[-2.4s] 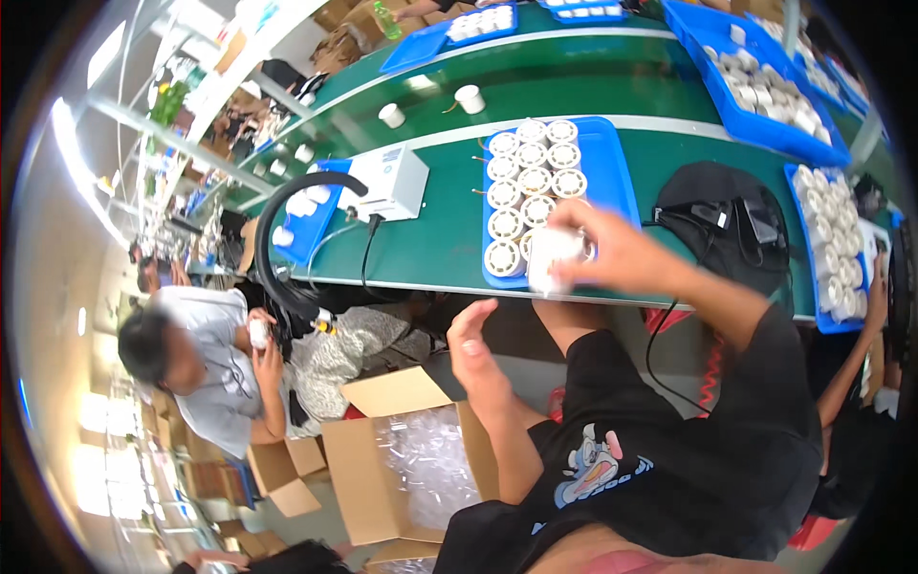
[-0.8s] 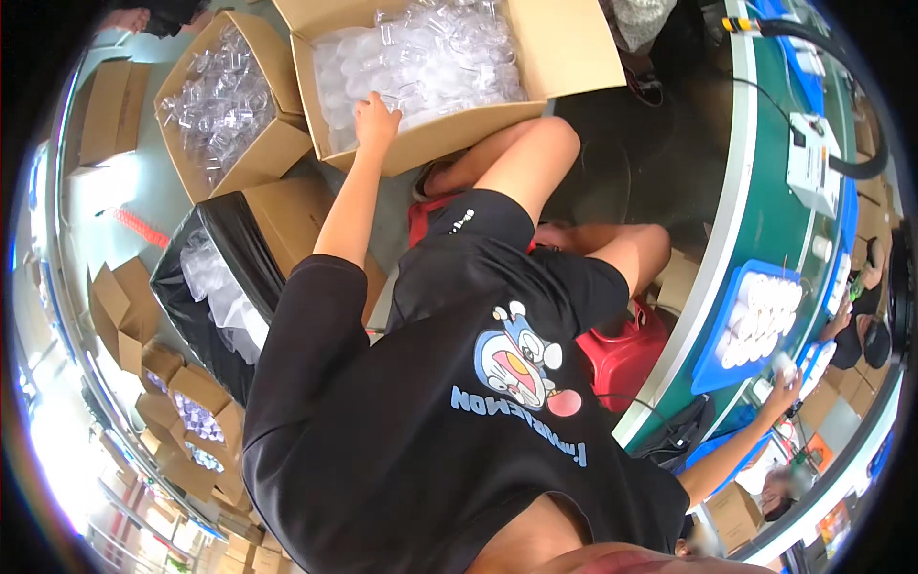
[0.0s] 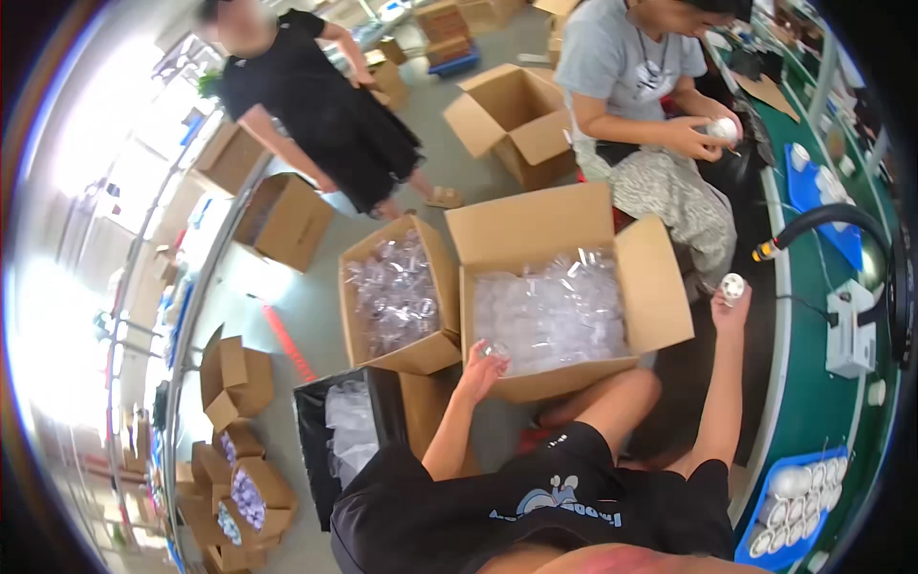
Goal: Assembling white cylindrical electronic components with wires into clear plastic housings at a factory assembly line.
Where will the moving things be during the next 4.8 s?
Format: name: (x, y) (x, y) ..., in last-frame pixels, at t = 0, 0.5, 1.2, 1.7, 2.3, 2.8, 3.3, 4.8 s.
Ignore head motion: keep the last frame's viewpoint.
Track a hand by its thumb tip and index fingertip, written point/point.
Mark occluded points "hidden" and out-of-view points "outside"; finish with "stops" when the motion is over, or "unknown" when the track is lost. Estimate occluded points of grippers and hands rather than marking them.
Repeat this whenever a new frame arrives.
white cylindrical component with wire: (733, 288) (712, 254) (693, 352) (705, 447) (714, 442) (708, 435) (709, 431) (723, 240)
clear plastic housing: (495, 353) (489, 383) (510, 402) (572, 360) (689, 280) (710, 257) (701, 260) (517, 424)
left hand: (492, 357)/(485, 342) (479, 371)/(481, 366) (511, 389)/(517, 385) (584, 355)/(577, 344) (703, 293)/(684, 264) (722, 266)/(707, 237) (714, 270)/(700, 244) (527, 417)/(522, 408)
right hand: (742, 275)/(731, 275) (722, 247)/(710, 242) (710, 332)/(694, 333) (725, 435)/(709, 428) (731, 432)/(719, 423) (722, 425)/(712, 415) (723, 419)/(710, 413) (741, 236)/(731, 229)

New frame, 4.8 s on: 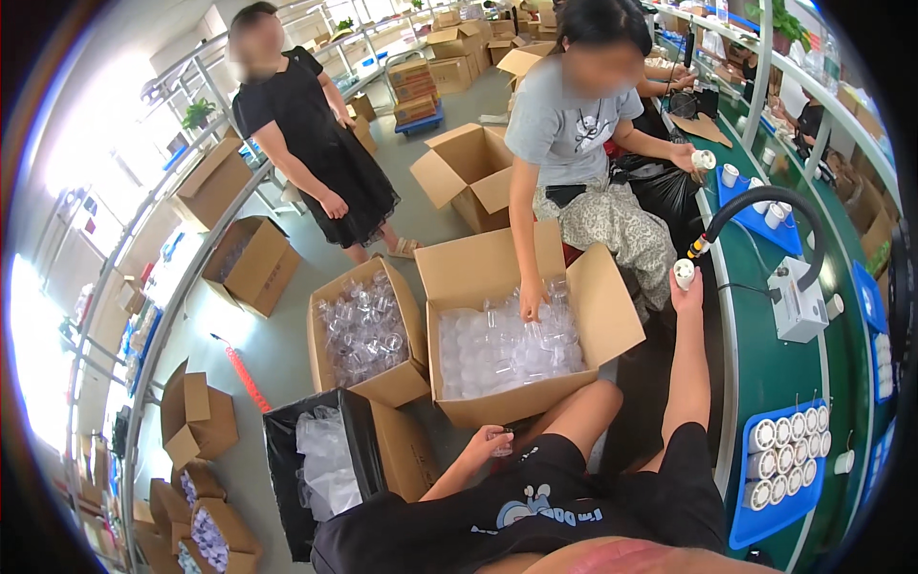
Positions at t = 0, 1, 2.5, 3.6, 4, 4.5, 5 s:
white cylindrical component with wire: (684, 273) (647, 454) (650, 472) (647, 461) (641, 459) (639, 453) (638, 451)
clear plastic housing: (502, 443) (605, 419) (630, 447) (625, 454) (628, 455) (635, 452) (634, 451)
left hand: (512, 435)/(506, 430) (613, 429)/(618, 405) (628, 476)/(647, 432) (623, 480)/(643, 437) (622, 479)/(646, 439) (628, 476)/(649, 434) (628, 474)/(643, 433)
right hand: (700, 266)/(691, 262) (670, 446)/(659, 441) (649, 465)/(658, 454) (657, 473)/(671, 448) (646, 476)/(665, 447) (649, 466)/(664, 444) (651, 464)/(661, 443)

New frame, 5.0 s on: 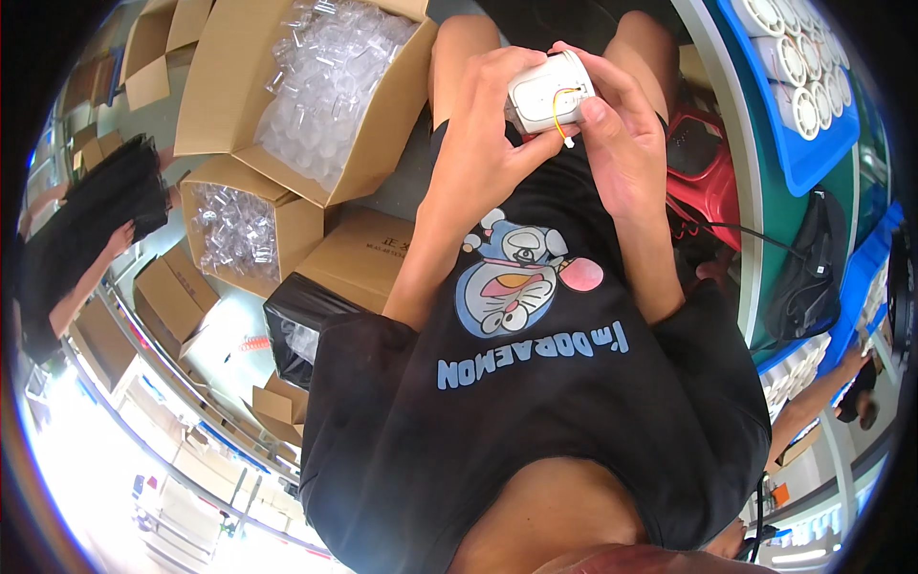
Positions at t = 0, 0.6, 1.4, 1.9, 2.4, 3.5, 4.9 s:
white cylindrical component with wire: (552, 92) (552, 91) (606, 48) (604, 45) (594, 49) (589, 48) (565, 53)
clear plastic housing: (545, 95) (546, 92) (598, 51) (596, 47) (586, 50) (583, 50) (558, 55)
right hand: (592, 103)/(582, 58) (594, 101)/(584, 57) (651, 66)/(631, 26) (664, 81)/(649, 33) (638, 90)/(633, 35) (639, 76)/(619, 43) (612, 88)/(602, 45)

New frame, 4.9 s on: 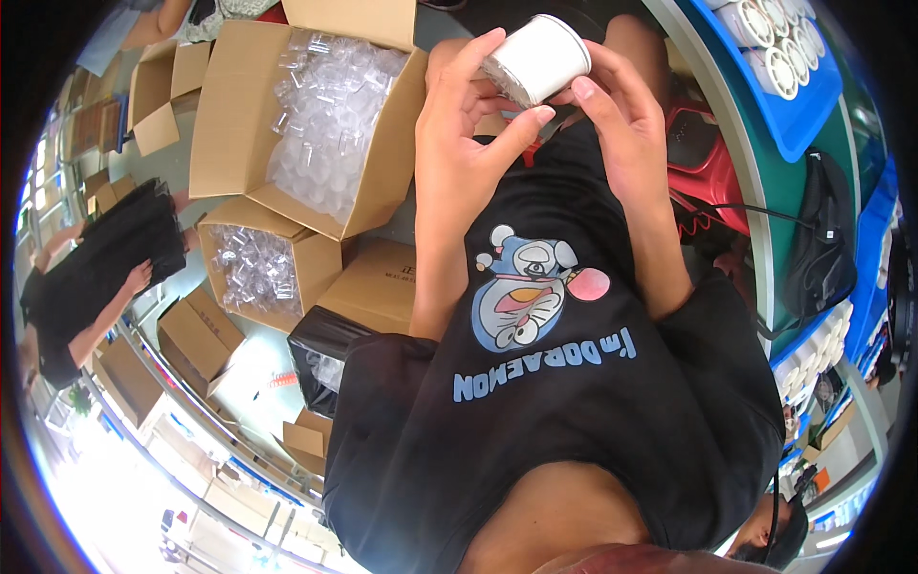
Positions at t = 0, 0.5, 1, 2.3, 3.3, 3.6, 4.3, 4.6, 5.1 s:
white cylindrical component with wire: (538, 60) (538, 56) (537, 60) (528, 60) (524, 94) (510, 120) (504, 100) (531, 84) (553, 70)
clear plastic housing: (532, 63) (533, 58) (531, 62) (523, 61) (522, 97) (509, 123) (502, 102) (529, 87) (551, 72)
left hand: (548, 116)/(503, 41) (543, 108)/(486, 28) (548, 109)/(494, 40) (527, 99)/(488, 39) (434, 62)/(499, 46) (414, 70)/(528, 73) (406, 57)/(505, 50) (437, 67)/(494, 57) (577, 104)/(526, 41)
right hand: (587, 86)/(572, 47) (590, 87)/(581, 44) (590, 85)/(576, 53) (587, 82)/(568, 53) (528, 141)/(560, 61) (518, 167)/(548, 80) (511, 150)/(551, 72) (537, 131)/(577, 66) (562, 111)/(607, 48)

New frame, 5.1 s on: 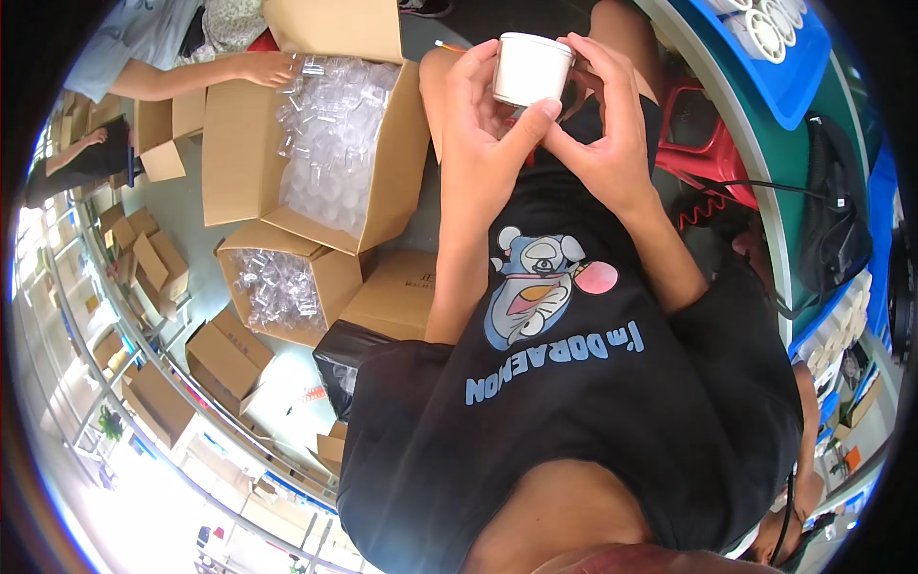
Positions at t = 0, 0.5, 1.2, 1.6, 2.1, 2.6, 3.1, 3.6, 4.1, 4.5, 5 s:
white cylindrical component with wire: (532, 70) (710, 65) hidden hidden hidden hidden hidden hidden hidden hidden hidden
clear plastic housing: (531, 73) (706, 69) hidden hidden hidden hidden hidden hidden hidden hidden hidden
left hand: (556, 104)/(498, 47) (582, 68)/(630, 79) (452, 124)/(467, 116) (464, 101)/(473, 102) (456, 97)/(464, 101) (461, 81)/(467, 88) (456, 103)/(456, 100) (461, 74)/(467, 76) outside (663, 32)/(658, 25) (720, 27)/(714, 12)
right hand: (545, 112)/(578, 41) (702, 114)/(750, 57) unknown

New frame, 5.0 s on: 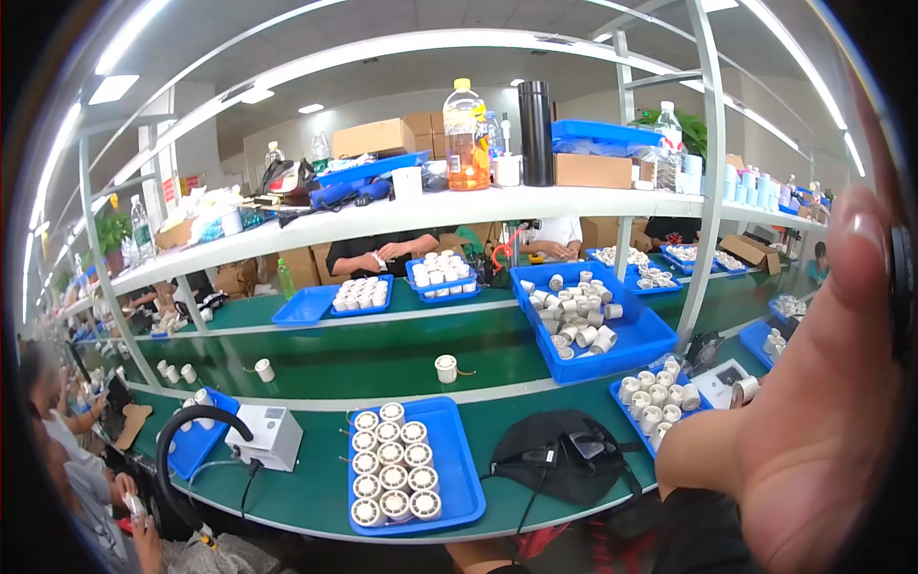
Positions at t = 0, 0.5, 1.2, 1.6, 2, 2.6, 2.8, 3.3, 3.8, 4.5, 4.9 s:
white cylindrical component with wire: (425, 505) (425, 505) (425, 505) (425, 505) (425, 505) (425, 505) (425, 505) (425, 505) (432, 485) (354, 567) outside
left hand: (433, 499)/(424, 493) outside outside outside outside outside outside outside outside outside outside

